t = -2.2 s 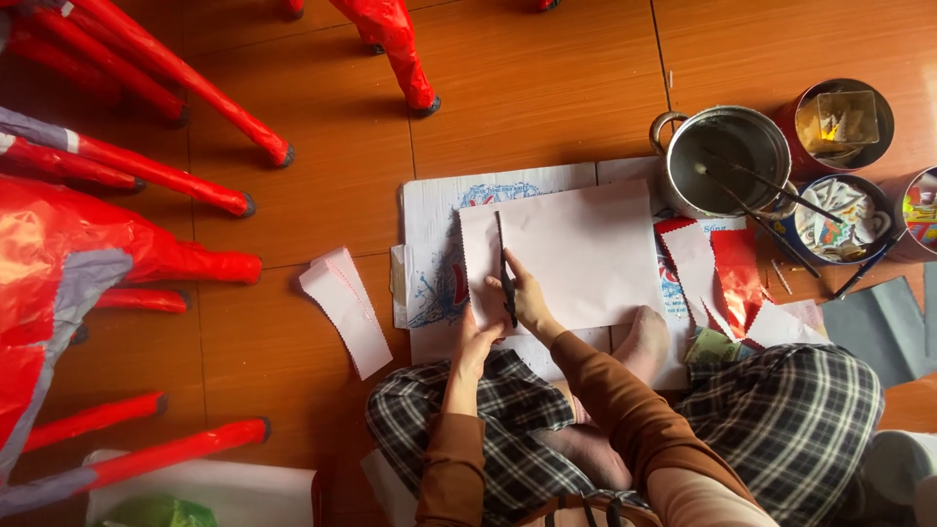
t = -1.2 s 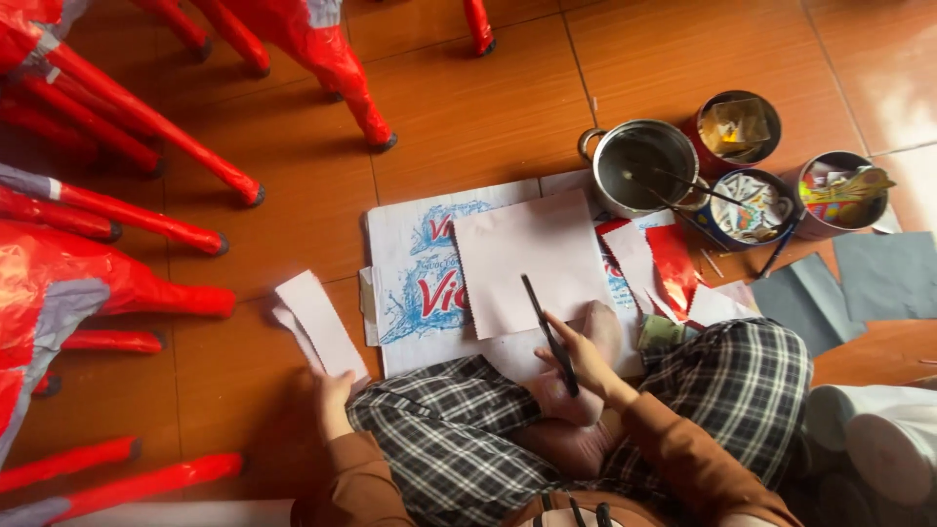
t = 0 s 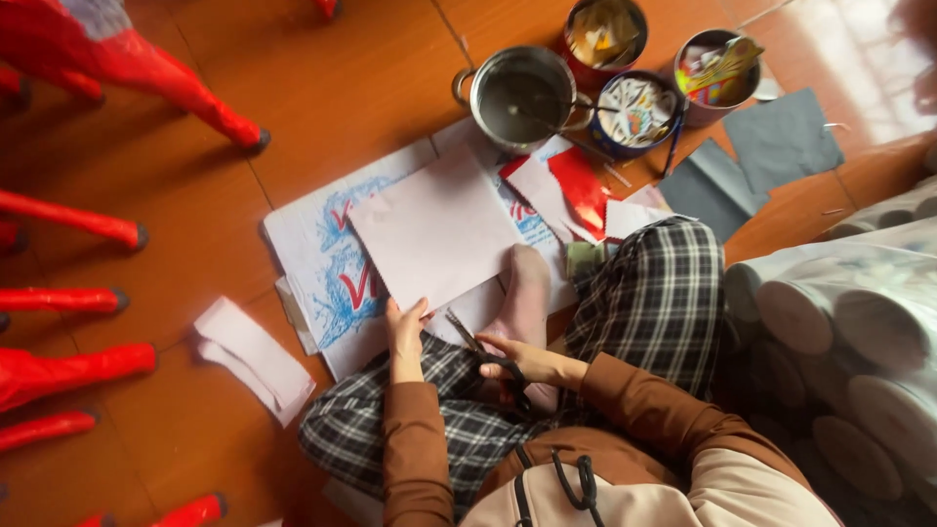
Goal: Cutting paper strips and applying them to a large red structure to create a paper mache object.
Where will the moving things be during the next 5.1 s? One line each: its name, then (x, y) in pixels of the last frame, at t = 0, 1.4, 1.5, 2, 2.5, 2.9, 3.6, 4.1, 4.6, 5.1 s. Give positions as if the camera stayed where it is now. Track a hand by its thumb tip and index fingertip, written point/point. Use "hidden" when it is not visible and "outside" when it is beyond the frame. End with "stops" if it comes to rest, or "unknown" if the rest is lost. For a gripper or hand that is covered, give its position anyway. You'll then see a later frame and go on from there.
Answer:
black-handled pinking scissors: (488, 356) (439, 314) (438, 313) (425, 290) (410, 269) (407, 254) (397, 239) (470, 333) (516, 344) (499, 357)
pale pink paper sheet: (435, 230) (432, 231) (434, 230) (430, 227) (428, 229) (437, 226) (454, 219) (454, 219) (454, 227) (443, 240)
pale pink paper strip: hidden hidden hidden hidden hidden hidden (357, 253) (257, 358) stops
left hand: (428, 295)/(405, 290) (419, 290)/(385, 287) (417, 291)/(389, 284) (422, 294)/(393, 273) (407, 295)/(381, 273) (411, 292)/(382, 276) (371, 297)/(339, 289) (307, 375)/(278, 369) (443, 276)/(434, 284) (442, 293)/(414, 285)
right hand: (482, 375)/(476, 338) (420, 323)/(430, 295) (422, 325)/(429, 294) (410, 294)/(417, 270) (383, 283)/(394, 252) (386, 263)/(396, 234) (374, 249)/(385, 216) (484, 348)/(462, 321) (513, 371)/(507, 328) (500, 382)/(489, 342)

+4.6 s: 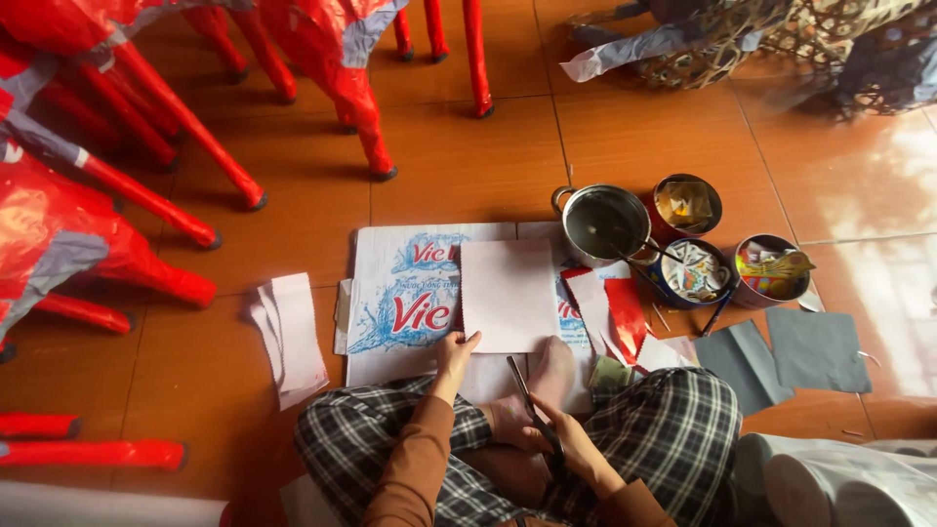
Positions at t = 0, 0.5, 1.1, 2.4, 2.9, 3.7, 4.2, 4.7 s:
black-handled pinking scissors: (531, 410) (517, 411) (509, 402) (497, 351) (493, 328) (489, 302) (491, 288) (490, 284)
left hand: (484, 330)/(471, 335) (477, 344)/(455, 327) (476, 341)/(454, 326) (482, 331)/(452, 314) (489, 325)/(459, 308) (478, 332)/(459, 308) (475, 338)/(454, 318) (479, 337)/(453, 319)
right hand: (521, 433)/(527, 394) (512, 431)/(510, 396) (502, 397)/(503, 380) (491, 349)/(498, 333) (483, 326)/(492, 309) (471, 301)/(486, 282) (472, 283)/(489, 265) (471, 280)/(491, 264)

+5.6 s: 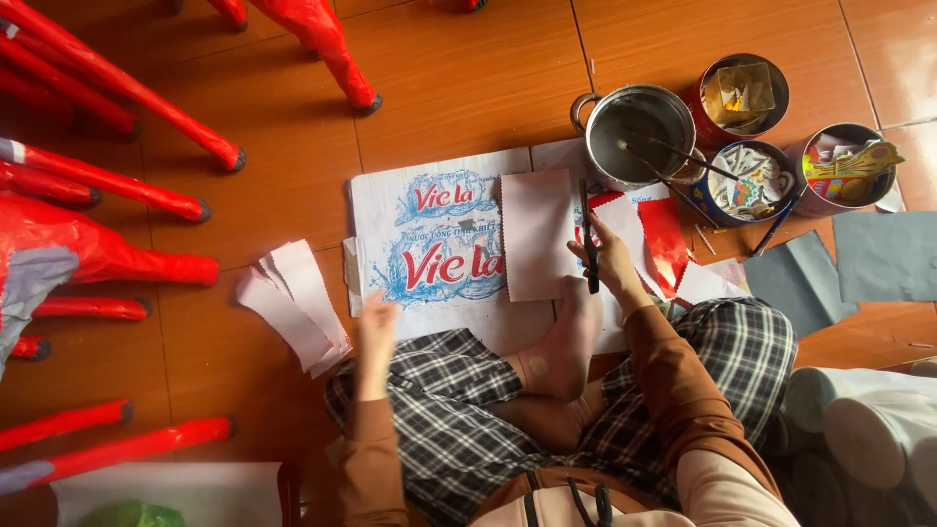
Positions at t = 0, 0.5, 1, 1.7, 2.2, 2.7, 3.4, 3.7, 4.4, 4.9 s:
black-handled pinking scissors: (589, 242) (587, 237) (582, 244) (516, 342) (518, 346) (509, 328) (504, 310) (506, 288) (500, 274) (505, 256)
pale pink paper sheet: (537, 234) (541, 233) (507, 229) (486, 247) (489, 248) (495, 254) (493, 254) (501, 257) (512, 252) (519, 265)
left hand: (397, 310)/(384, 290) (528, 277)/(512, 275) (508, 275)/(486, 265) (494, 292)/(468, 279) (502, 292)/(475, 282) (499, 297)/(472, 286) (492, 310)/(478, 289) (499, 306)/(489, 293) (502, 311)/(487, 286) (498, 317)/(483, 294)
right hand: (564, 244)/(587, 216) (566, 245)/(582, 214) (562, 254)/(579, 219) (500, 357)/(510, 324) (497, 357)/(512, 323) (492, 334)/(506, 309) (488, 309)/(500, 288) (491, 289)/(502, 268) (477, 277)/(494, 252) (485, 259)/(504, 231)

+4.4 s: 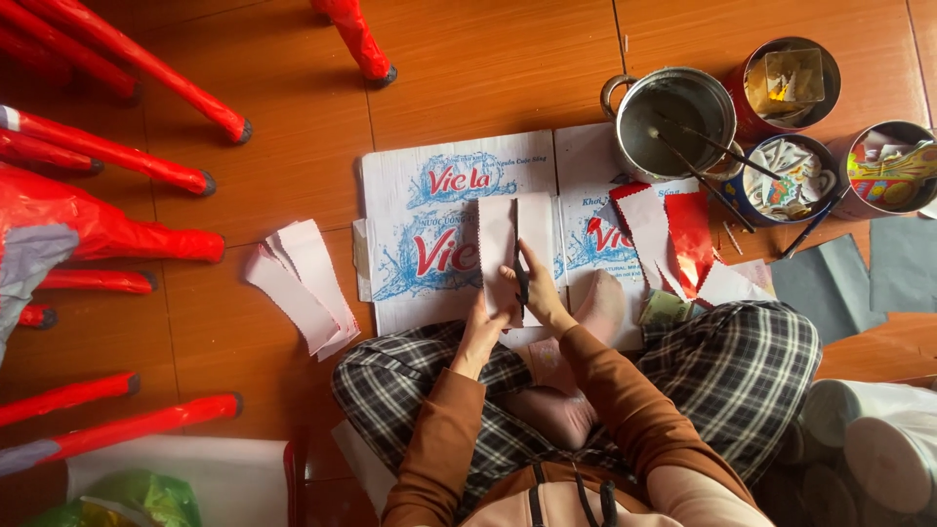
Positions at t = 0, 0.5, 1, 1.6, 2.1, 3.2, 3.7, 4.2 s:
black-handled pinking scissors: (518, 263) (525, 245) (541, 249) (630, 233) (639, 247) stops
pale pink paper sheet: (533, 242) (539, 255) (539, 255) (539, 255) (539, 255) (319, 405) stops
pale pink paper strip: (293, 300) (293, 300) (293, 300) (293, 300) (293, 300) (293, 300) (307, 304) (291, 331)
pale pink paper strip: (498, 259) (503, 259) (394, 233) (321, 285) stops
left hand: (521, 303)/(506, 277) (514, 307)/(499, 282) (429, 283)/(389, 271) (346, 342)/(304, 339) (501, 316)/(491, 301) (316, 428)/(270, 425) (263, 285)/(265, 269) (269, 314)/(247, 310)
right hand: (495, 267)/(513, 240) (504, 248)/(525, 218) (519, 269)/(535, 227) (640, 273)/(636, 235) (553, 328)/(550, 302) (517, 364)/(504, 354) (502, 355)/(492, 348) (502, 349)/(501, 346)

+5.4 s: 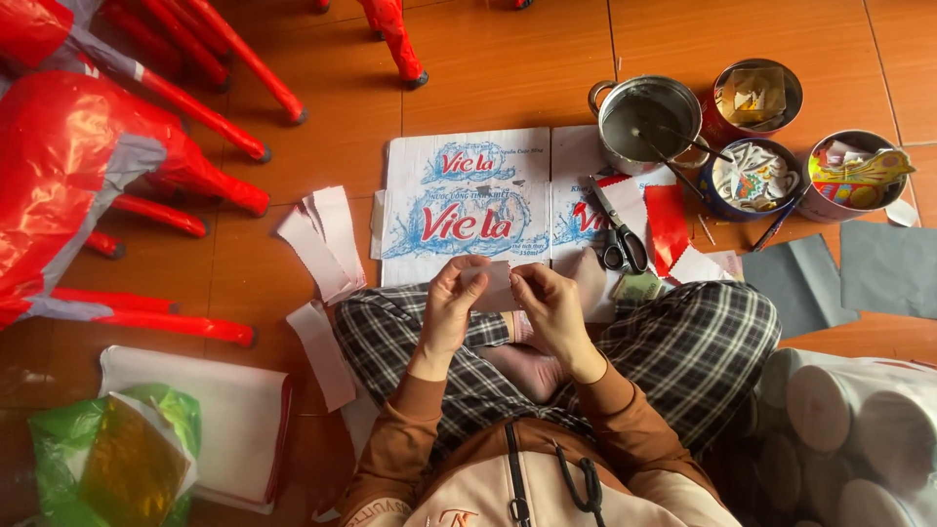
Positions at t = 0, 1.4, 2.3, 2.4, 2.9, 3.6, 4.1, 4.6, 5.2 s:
black-handled pinking scissors: (616, 227) (616, 227) (537, 322) (537, 330) (537, 351) (561, 300) (544, 260) (474, 369) (510, 323)
pale pink paper strip: (493, 285) (459, 302) (471, 320) (471, 323) (457, 332) (469, 335) (495, 314) (483, 282) (474, 238)
left hand: (487, 277)/(485, 263) (402, 234)/(416, 223) (420, 255)/(483, 246) (421, 257)/(489, 251) (494, 328)/(513, 315) (504, 294)/(524, 274) (477, 282)/(477, 262) (488, 266)/(487, 263) (452, 262)/(449, 228)
right hand: (509, 278)/(506, 279) (489, 294)/(506, 316) (552, 366)/(524, 302) (548, 377)/(511, 307) (575, 372)/(511, 348) (550, 349)/(545, 293) (532, 284)/(540, 232) (494, 362)/(468, 353) (511, 358)/(504, 312)

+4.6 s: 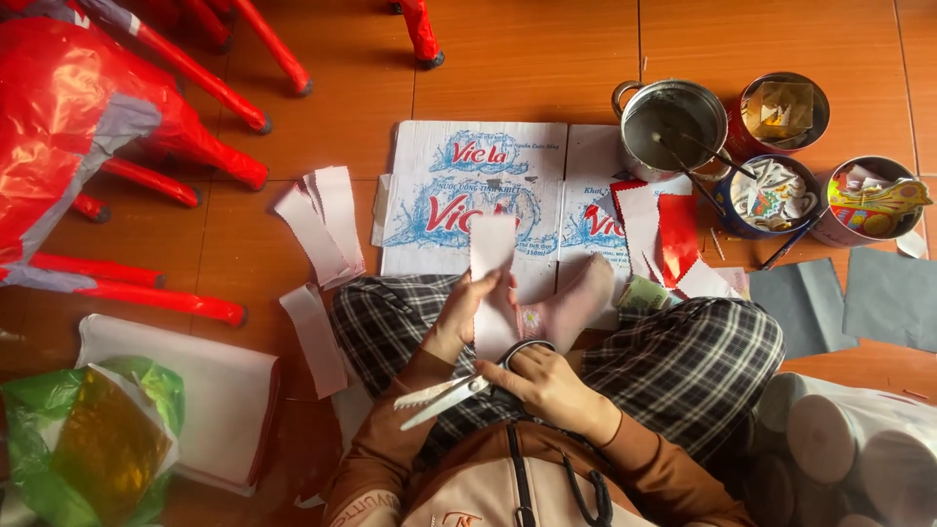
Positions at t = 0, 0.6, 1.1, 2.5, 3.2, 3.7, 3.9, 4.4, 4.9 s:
black-handled pinking scissors: (483, 381) (522, 334) (529, 317) (631, 236) stops
pale pink paper strip: (493, 285) (487, 239) (472, 275) (535, 243) (526, 256) (523, 264) (527, 246) (530, 248) (520, 264)
left hand: (500, 270)/(498, 266) (464, 263)/(464, 229) (475, 269)/(488, 247) (519, 271)/(520, 257) (525, 239)/(523, 245) (522, 248)/(521, 242) (516, 244)/(515, 235) (512, 242)/(510, 247) (514, 245)/(514, 251)
right hand: (506, 377)/(479, 365) (524, 374)/(517, 322) (560, 341)/(508, 308) (559, 179)/(557, 178) (430, 27)/outside (426, 63)/(448, 30) (450, 103)/(455, 84) (446, 58)/(455, 31) (397, 8)/outside

